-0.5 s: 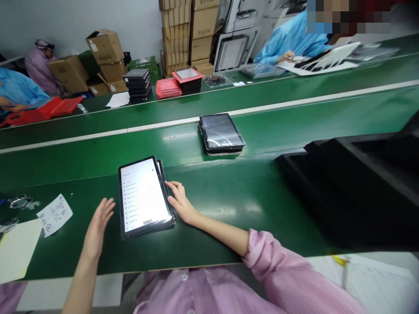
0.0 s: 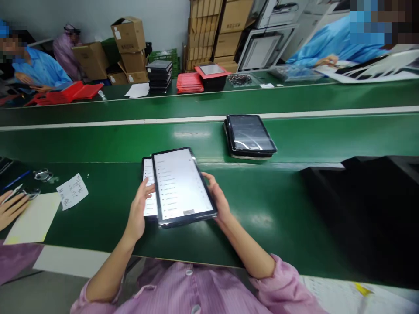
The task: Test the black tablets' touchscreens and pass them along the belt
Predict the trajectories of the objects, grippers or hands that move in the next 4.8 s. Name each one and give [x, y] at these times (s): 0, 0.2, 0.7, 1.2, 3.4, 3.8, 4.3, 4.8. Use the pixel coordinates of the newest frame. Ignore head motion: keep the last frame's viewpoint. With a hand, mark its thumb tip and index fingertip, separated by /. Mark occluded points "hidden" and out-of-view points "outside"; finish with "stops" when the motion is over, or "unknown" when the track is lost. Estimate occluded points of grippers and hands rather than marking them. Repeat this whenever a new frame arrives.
black tablet: [181, 184] [205, 188] [218, 194] stops
black tablet: [151, 186] [151, 186] [168, 190] [166, 192] [151, 197] [171, 193] stops
left hand: [145, 192]/[147, 179] [160, 192]/[163, 178] [140, 177]/[151, 170] [143, 183]/[151, 173] [128, 184]/[133, 188] [150, 183]/[149, 171] [152, 191]/[146, 172] [149, 186]/[146, 172]
right hand: [212, 183]/[199, 174] [232, 194]/[225, 176] [225, 196]/[229, 175] [195, 202]/[198, 185] [204, 207]/[200, 199] [264, 182]/[239, 174] [221, 200]/[210, 200] [236, 196]/[220, 192]

